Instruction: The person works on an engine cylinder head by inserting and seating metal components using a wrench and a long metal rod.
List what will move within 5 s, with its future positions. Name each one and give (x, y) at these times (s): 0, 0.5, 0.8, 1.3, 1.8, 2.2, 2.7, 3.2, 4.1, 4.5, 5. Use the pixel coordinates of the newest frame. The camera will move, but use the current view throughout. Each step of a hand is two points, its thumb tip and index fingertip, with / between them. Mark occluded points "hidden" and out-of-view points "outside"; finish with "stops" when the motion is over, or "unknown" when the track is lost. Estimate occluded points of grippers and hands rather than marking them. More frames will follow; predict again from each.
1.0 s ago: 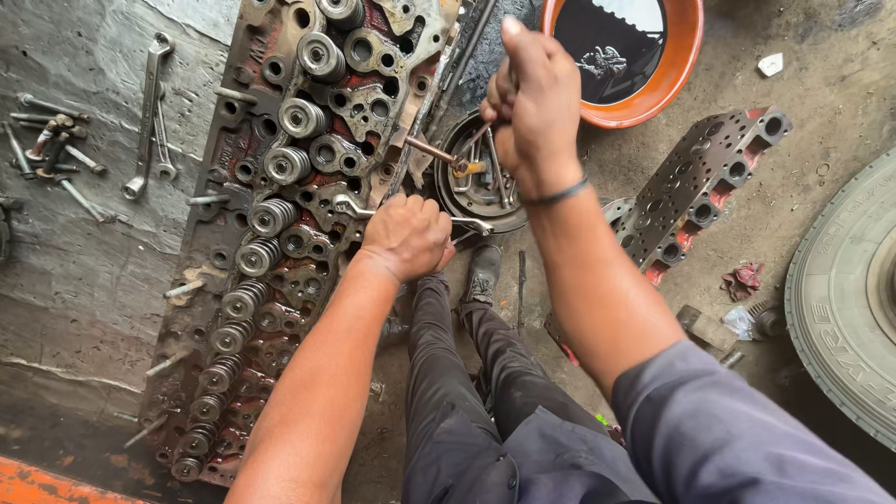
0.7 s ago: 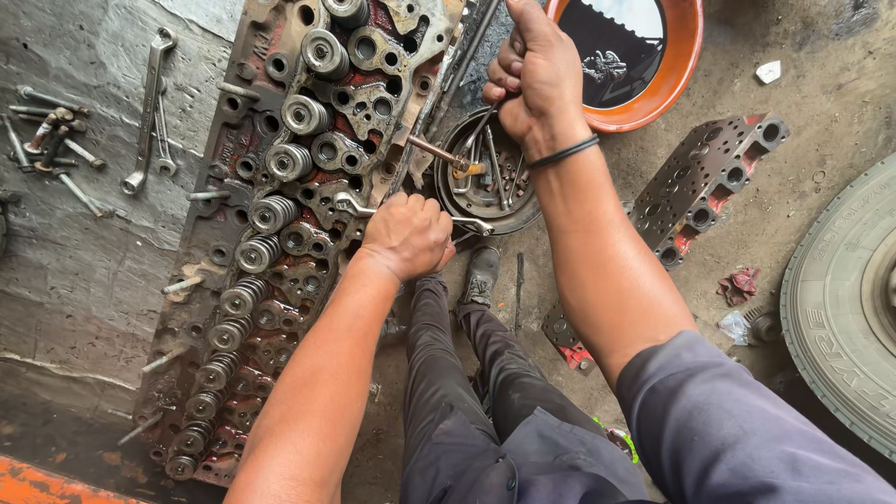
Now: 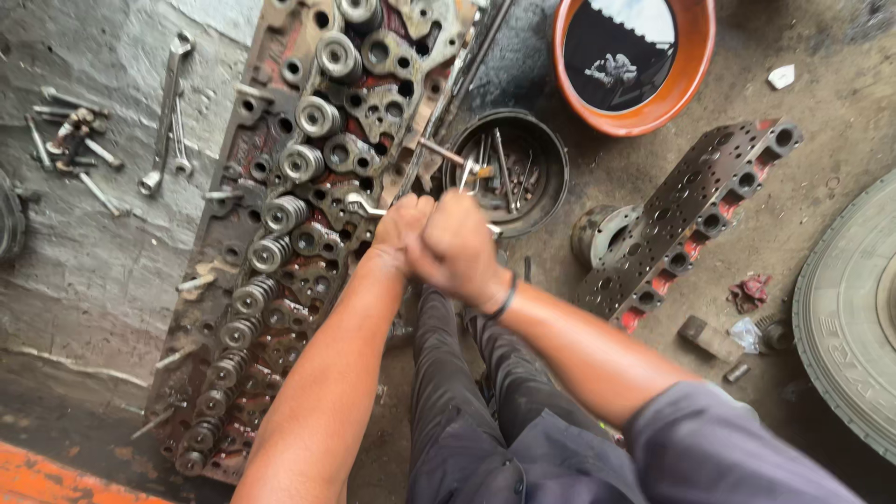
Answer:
small steel wrench: (462, 193) (491, 139) (497, 132) (486, 142) (489, 171) (483, 134) (471, 195) (481, 172) (477, 192) hidden hidden
left hand: (438, 230)/(435, 221) (448, 248)/(434, 234) (448, 247)/(435, 235) (447, 245)/(434, 234) (446, 247)/(433, 232) (448, 247)/(434, 236) (437, 237)/(431, 232) (448, 248)/(435, 237) stops
right hand: (409, 235)/(436, 244) (527, 39)/(528, 88) (542, 32)/(542, 79) (501, 59)/(506, 97) (488, 137)/(493, 170) (504, 25)/(515, 73) (435, 244)/(459, 253) (477, 149)/(489, 181) (485, 152)/(474, 182) (454, 164)/(453, 175) (461, 161)/(456, 171)

